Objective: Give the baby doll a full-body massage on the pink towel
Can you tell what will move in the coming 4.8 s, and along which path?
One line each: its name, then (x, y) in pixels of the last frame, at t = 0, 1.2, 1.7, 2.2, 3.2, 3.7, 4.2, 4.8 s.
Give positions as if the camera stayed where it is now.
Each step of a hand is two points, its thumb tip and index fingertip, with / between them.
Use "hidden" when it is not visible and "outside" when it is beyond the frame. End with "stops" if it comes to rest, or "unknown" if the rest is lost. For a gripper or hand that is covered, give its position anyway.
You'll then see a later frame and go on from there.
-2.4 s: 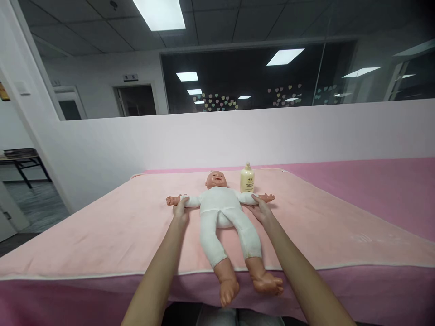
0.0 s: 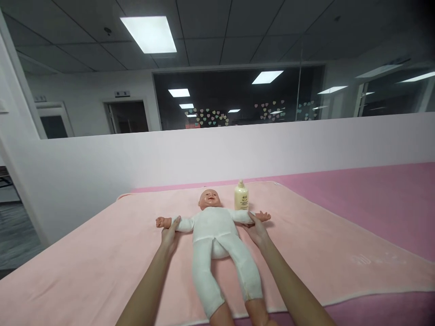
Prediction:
left hand: (181, 218)/(178, 218) (164, 222)/(159, 220) (168, 221)/(167, 219) (169, 221)/(167, 219) (168, 224)/(167, 222) stops

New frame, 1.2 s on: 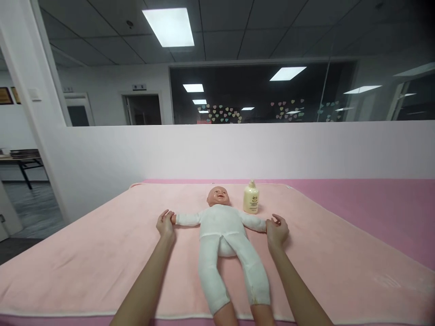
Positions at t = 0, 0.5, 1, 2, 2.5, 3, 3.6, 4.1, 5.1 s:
right hand: (269, 222)/(273, 216) (261, 219)/(260, 222) stops

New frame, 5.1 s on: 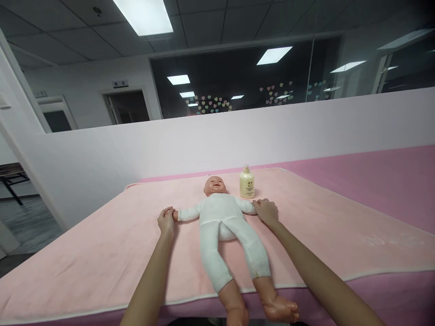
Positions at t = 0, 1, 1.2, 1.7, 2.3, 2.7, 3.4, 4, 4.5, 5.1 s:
left hand: (173, 210)/(173, 208) (179, 210)/(179, 209) (177, 211)/(176, 209) (178, 211)/(175, 207) (178, 212)/(178, 213) stops
right hand: (255, 202)/(256, 207) (266, 199)/(273, 203) (271, 199)/(274, 203) (271, 201)/(274, 204) (271, 202)/(270, 205) stops

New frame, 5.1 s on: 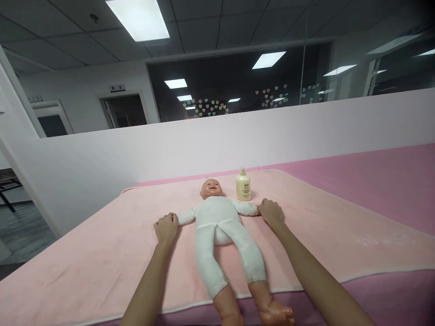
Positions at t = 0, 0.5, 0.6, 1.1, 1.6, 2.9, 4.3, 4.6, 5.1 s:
left hand: (174, 217)/(175, 219) (187, 216)/(188, 213) (188, 216)/(189, 212) (187, 216)/(188, 213) (187, 216)/(188, 213) (187, 216)/(188, 213) (180, 218)/(181, 215) (179, 221)/(180, 218) (182, 217)/(185, 213)
right hand: (266, 204)/(264, 206) (264, 203)/(262, 206) (262, 203)/(260, 207) (260, 204)/(259, 208) (260, 203)/(259, 208) (260, 203)/(259, 209) (273, 205)/(272, 199) (274, 205)/(272, 198) (259, 201)/(253, 198)

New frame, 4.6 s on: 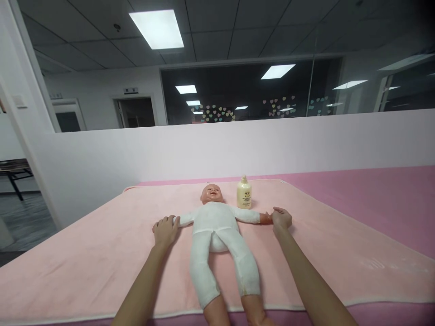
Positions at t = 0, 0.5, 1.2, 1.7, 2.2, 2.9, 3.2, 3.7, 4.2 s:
left hand: (177, 224)/(179, 220) (180, 220)/(183, 216) (190, 223)/(192, 226) (190, 224)/(192, 224) (177, 211)/(175, 210) (170, 213)/(169, 213) (172, 214)/(171, 214) (164, 216)/(159, 215) unknown
right hand: (275, 216)/(273, 209) (259, 210)/(253, 207) (242, 221)/(242, 227) (243, 221)/(242, 221) (248, 206)/(250, 203) (261, 209)/(264, 209) (262, 209)/(265, 209) (259, 209)/(262, 209) (258, 209)/(262, 208)

